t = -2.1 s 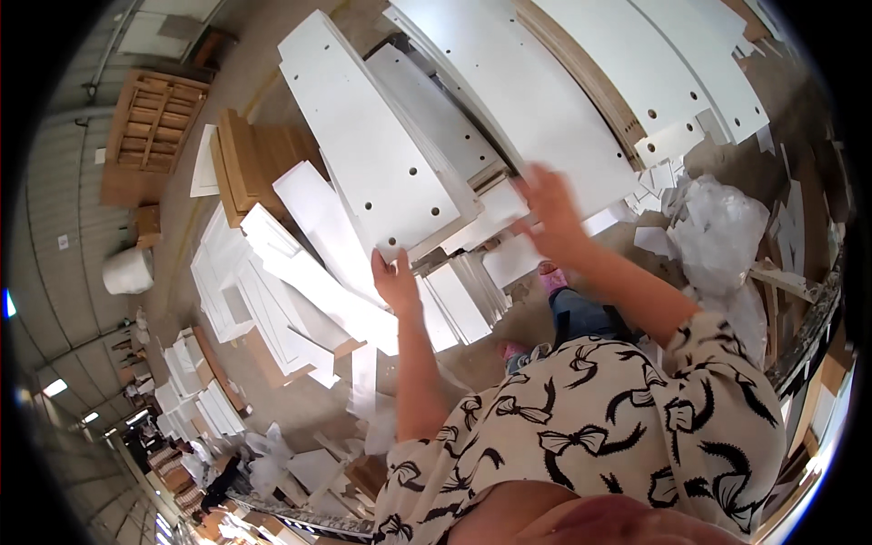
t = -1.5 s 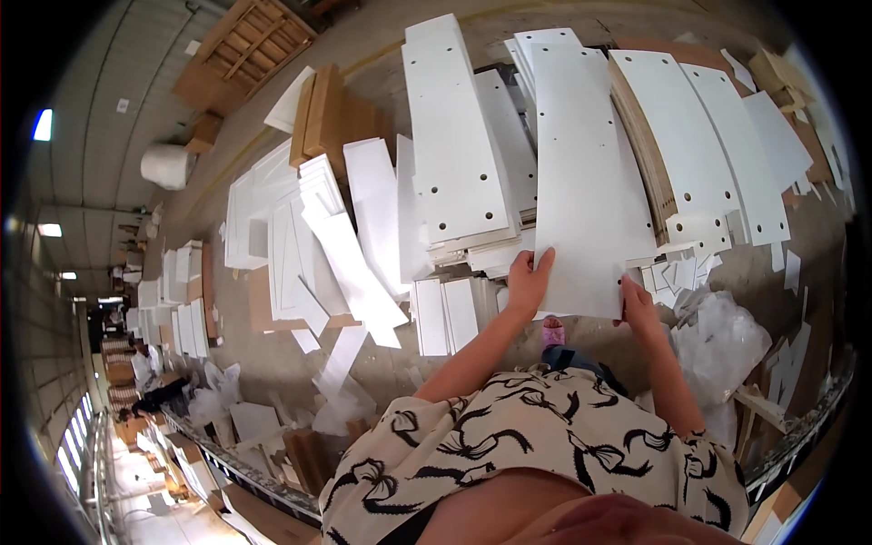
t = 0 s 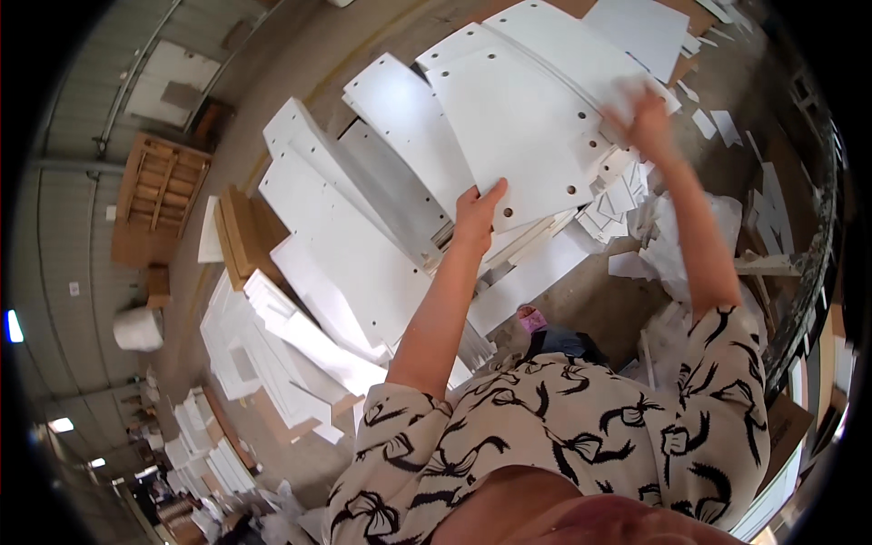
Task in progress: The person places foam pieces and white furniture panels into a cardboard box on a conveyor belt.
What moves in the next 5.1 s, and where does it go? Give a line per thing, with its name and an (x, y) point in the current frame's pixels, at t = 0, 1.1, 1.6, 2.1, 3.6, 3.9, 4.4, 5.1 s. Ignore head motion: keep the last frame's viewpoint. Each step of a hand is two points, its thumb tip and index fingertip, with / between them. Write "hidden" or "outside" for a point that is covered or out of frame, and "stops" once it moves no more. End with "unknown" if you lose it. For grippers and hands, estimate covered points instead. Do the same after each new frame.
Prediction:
long white drilled panel: (341, 238) (341, 238) (341, 238) (341, 238) outside outside outside outside
stack of white drilled panels: (515, 134) (375, 274) (346, 287) (368, 369) outside outside outside outside
left hand: (491, 177)/(491, 181) (385, 293)/(375, 280) (407, 304)/(418, 294) (415, 402)/(410, 392) outside outside outside outside
right hand: (601, 122)/(616, 91) (459, 266)/(454, 253) (412, 259)/(425, 240) (408, 286)/(412, 290) (338, 528)/(349, 519) (319, 507)/(331, 505) outside outside

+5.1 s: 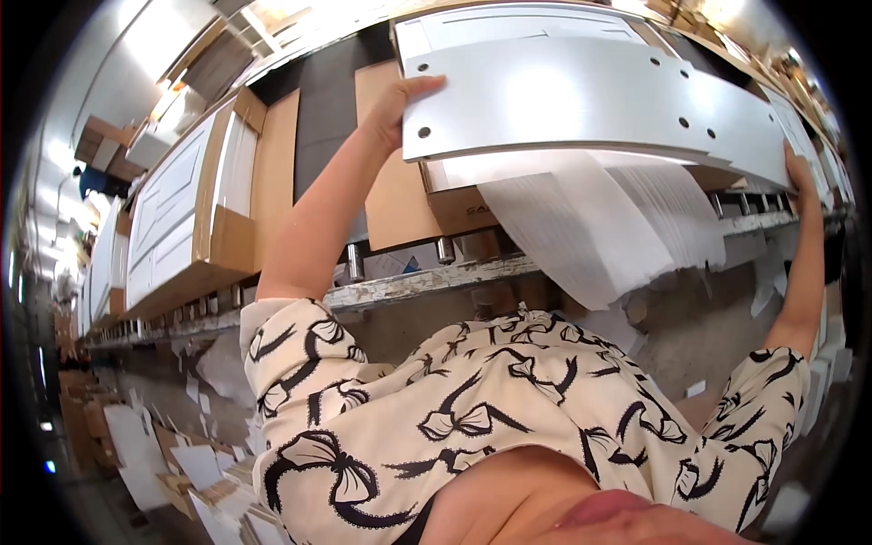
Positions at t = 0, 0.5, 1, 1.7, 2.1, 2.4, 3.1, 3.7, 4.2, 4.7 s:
long white drilled panel: (729, 125) (668, 123) (661, 130) (648, 146) (633, 136) (633, 136) (633, 136) (633, 136) hidden hidden
stack of white drilled panels: (552, 95) (542, 133) (554, 129) (582, 119) (577, 108) (577, 108) (577, 108) (515, 144) (471, 158) hidden
left hand: (448, 81)/(456, 86) (463, 135)/(463, 147) (463, 141)/(437, 124) (524, 173)/(525, 133) (686, 167)/(685, 162) (691, 175)/(687, 167) (576, 115)/(565, 99) (460, 176)/(444, 153) (436, 169)/(422, 163) (483, 490)/(484, 496)
right hand: (787, 139)/(790, 157) (702, 126)/(706, 137) (685, 143)/(694, 158) (677, 151)/(683, 164) (684, 163)/(684, 157) (685, 167)/(686, 160) (678, 153)/(679, 145) (583, 152)/(573, 125) (588, 138)/(581, 128) (387, 193)/(373, 186)

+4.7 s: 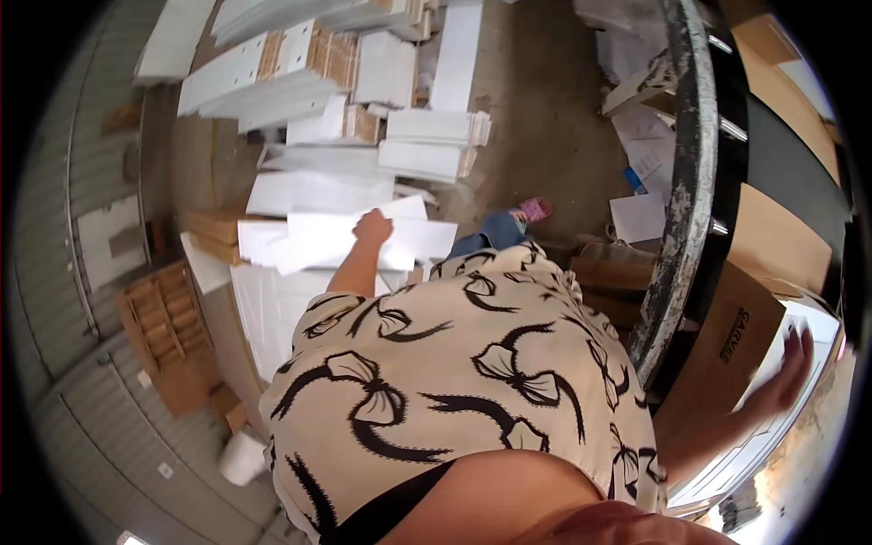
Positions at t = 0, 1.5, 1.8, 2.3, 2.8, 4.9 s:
long white foam sheet: (347, 234) (333, 231) (371, 163) hidden hidden hidden
long white foam sheet: (368, 243) (354, 257) (345, 205) outside outside hidden
left hand: (390, 223)/(381, 221) (403, 262)/(402, 263) (395, 252)/(386, 228) (357, 27)/(352, 15) outside unknown
right hand: (792, 347)/(799, 328) (421, 235)/(417, 227) (475, 171)/(475, 153) unknown

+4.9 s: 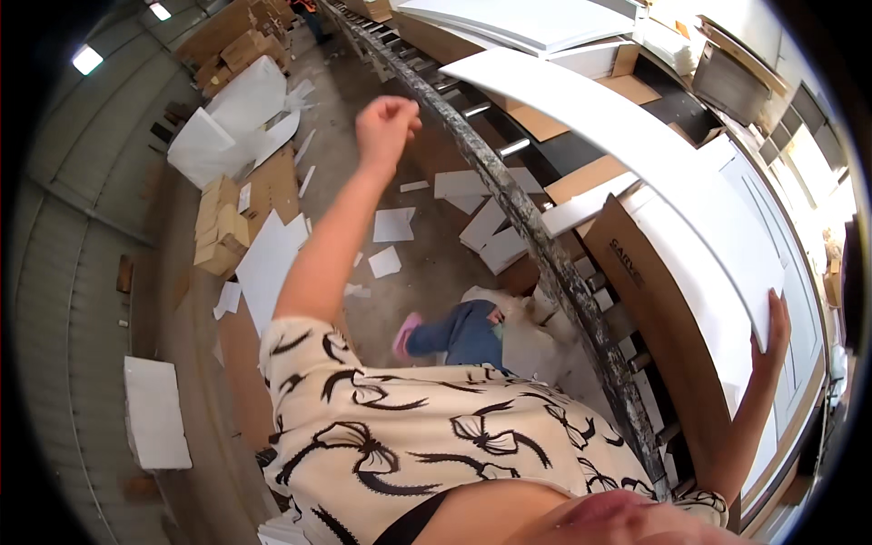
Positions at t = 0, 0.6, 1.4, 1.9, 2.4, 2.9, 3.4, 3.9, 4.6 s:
long white foam sheet: (647, 157) (604, 217) (522, 30) (496, 23) (484, 12) hidden hidden hidden hidden
large white panels: (525, 19) (520, 8) outside outside outside (558, 3) (596, 79) hidden hidden
left hand: (414, 106)/(413, 109) (486, 29)/(513, 20) outside outside outside (534, 40)/(543, 33) (498, 418)/(515, 421) (534, 538)/(538, 544) outside
right hand: (768, 300)/(776, 280) (772, 372)/(775, 365) (586, 59)/(598, 64) (517, 39)/(525, 51) (496, 33)/(505, 39) (524, 278)/(527, 283) (455, 489)/(452, 490) (480, 512)/(476, 510) outside

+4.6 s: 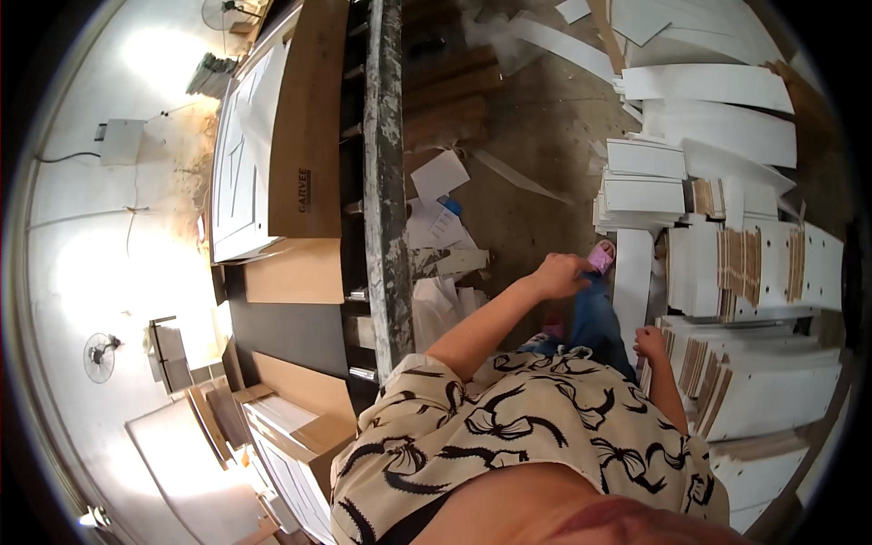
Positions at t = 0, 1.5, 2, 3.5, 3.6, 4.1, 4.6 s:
stack of small white panels: (643, 193) (634, 133) (440, 13) (323, 95) (320, 96) (311, 97) (311, 97)
left hand: (585, 283)/(587, 269) (614, 171)/(595, 133) (415, 44)/(401, 51) (295, 125)/(288, 134) (294, 124)/(286, 131) (298, 113)/(295, 123) (471, 232)/(471, 236)
right hand: (636, 325)/(635, 334) (631, 170)/(625, 168) (461, 24)/(459, 24) (301, 48)/(298, 43) (297, 56)/(284, 66) (316, 64)/(297, 82) (238, 73)/(239, 79)

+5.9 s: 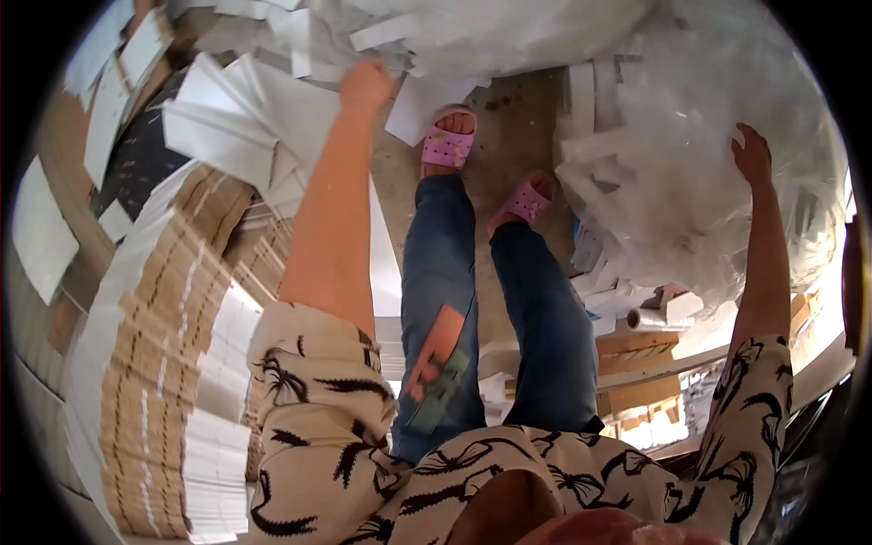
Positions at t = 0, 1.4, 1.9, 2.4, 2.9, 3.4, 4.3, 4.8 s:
short white foam piece: hidden (422, 286) (502, 427) outside outside outside (643, 520) outside
white foam strip: hidden hidden (579, 239) outside outside (642, 515) (638, 512) (625, 538)
left hand: (380, 70)/(380, 73) (437, 304)/(430, 298) (515, 429)/(497, 367) outside outside outside/(653, 543) (637, 516)/(646, 514) outside
right hand: (739, 138)/(740, 119) (698, 137)/(715, 131) (580, 258)/(602, 170) outside outside (626, 511)/(636, 512) (623, 511)/(635, 507) (604, 539)/(612, 538)

